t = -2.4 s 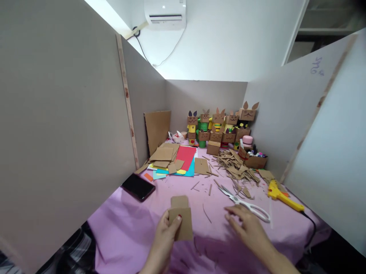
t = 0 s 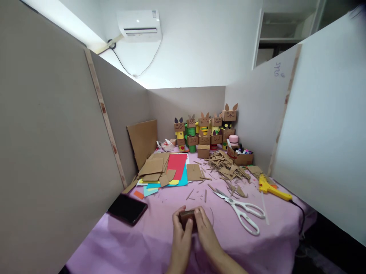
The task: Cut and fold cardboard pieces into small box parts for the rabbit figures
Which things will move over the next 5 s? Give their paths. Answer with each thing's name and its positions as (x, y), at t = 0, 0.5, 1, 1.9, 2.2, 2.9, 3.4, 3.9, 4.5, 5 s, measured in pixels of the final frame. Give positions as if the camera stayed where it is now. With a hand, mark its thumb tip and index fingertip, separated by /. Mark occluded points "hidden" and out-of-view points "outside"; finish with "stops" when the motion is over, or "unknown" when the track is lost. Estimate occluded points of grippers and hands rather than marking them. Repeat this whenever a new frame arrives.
small cardboard square: (188, 220) (191, 216) (193, 216) (198, 216) (199, 218) (200, 222) (210, 219) (207, 221) (206, 224) (212, 212)
stack of cardboard squares: (188, 215) (191, 213) (192, 213) (201, 212) (200, 214) (201, 218) (210, 221) (207, 222) (200, 224) (191, 220)
left hand: (186, 214)/(185, 208) (189, 220)/(189, 213) (192, 219)/(190, 213) (198, 221)/(195, 210) (206, 226)/(187, 206) (209, 222)/(186, 203) (212, 228)/(194, 198) (208, 224)/(207, 217) (204, 220)/(203, 216) (193, 211)/(195, 211)

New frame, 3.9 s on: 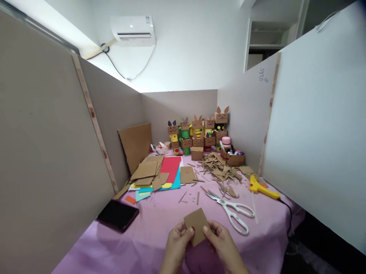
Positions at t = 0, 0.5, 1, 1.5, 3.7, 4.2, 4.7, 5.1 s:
small cardboard square: (197, 226) (196, 229) (203, 217) (205, 212) hidden hidden (189, 210) (179, 208)
stack of cardboard squares: (196, 227) (189, 229) (181, 226) (145, 213) (149, 207) stops
printed cardboard rectangle: hidden hidden hidden hidden (184, 165) (180, 197) (183, 194) (184, 199)
left hand: (197, 229)/(198, 222) (194, 225)/(194, 221) (184, 216)/(186, 216) (147, 204)/(144, 197) (176, 169)/(174, 168) (167, 223)/(173, 211) (186, 209)/(184, 207) (176, 201)/(174, 201)
right hand: (202, 226)/(202, 228) (199, 224)/(205, 234) (206, 214)/(210, 225) (209, 208)/(210, 215) unknown

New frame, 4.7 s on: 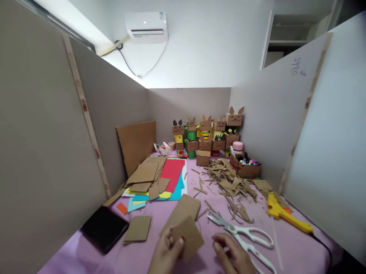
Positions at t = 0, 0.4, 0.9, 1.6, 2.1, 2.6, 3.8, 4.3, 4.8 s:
white-handled scissors: (239, 234) (234, 231) (236, 204) (240, 211) stops
small cardboard square: (188, 237) (176, 229) (161, 220) (163, 226) (176, 225) (186, 225) hidden hidden hidden
printed cardboard rectangle: (182, 213) (184, 217) (168, 209) (173, 218) (204, 216) (186, 206) (209, 236) (210, 240) (207, 236)
left hand: (184, 238)/(183, 229) (174, 219)/(171, 219) (160, 214)/(159, 216) (163, 219)/(160, 219) (174, 220)/(173, 224) (183, 219)/(184, 221) unknown
right hand: (221, 241)/(218, 232) (244, 245)/(239, 226) (242, 211)/(241, 206) (210, 207)/(208, 199) (212, 213)/(210, 221) (201, 240)/(200, 232) (202, 264)/outside (207, 268)/outside (205, 256)/(203, 267)

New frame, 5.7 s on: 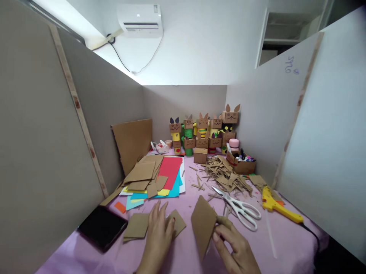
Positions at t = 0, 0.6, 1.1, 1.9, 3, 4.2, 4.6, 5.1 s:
printed cardboard rectangle: (204, 225) (196, 224) (197, 231) (194, 231) (202, 238) stops
left hand: (176, 218)/(171, 206) (200, 243)/(206, 238) (202, 256)/(207, 246) (195, 248)/(195, 238) outside outside outside (204, 273)/outside
right hand: (215, 235)/(207, 239) (207, 260)/(204, 267) (210, 260)/(212, 272) (223, 241)/(217, 249) (215, 258)/(213, 272) (215, 260)/outside (214, 261)/outside (213, 262)/outside

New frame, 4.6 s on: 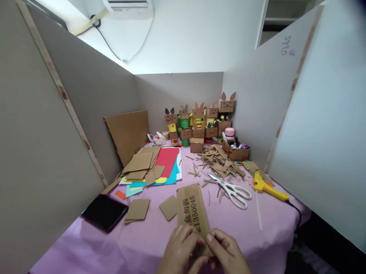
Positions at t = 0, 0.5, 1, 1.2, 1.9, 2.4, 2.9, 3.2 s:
left hand: (207, 256)/(202, 253) (197, 245)/(198, 255) (198, 243)/(197, 251) (198, 241)/(196, 249) (198, 256)/(201, 249) (196, 242)/(197, 253) (193, 233)/(192, 237) (197, 238)/(195, 242)
right hand: (205, 235)/(208, 250) (204, 235)/(203, 250) (204, 235)/(203, 248) (203, 236)/(202, 247) (202, 236)/(203, 248) (203, 234)/(202, 248) (202, 236)/(206, 250) (206, 249)/(198, 223)

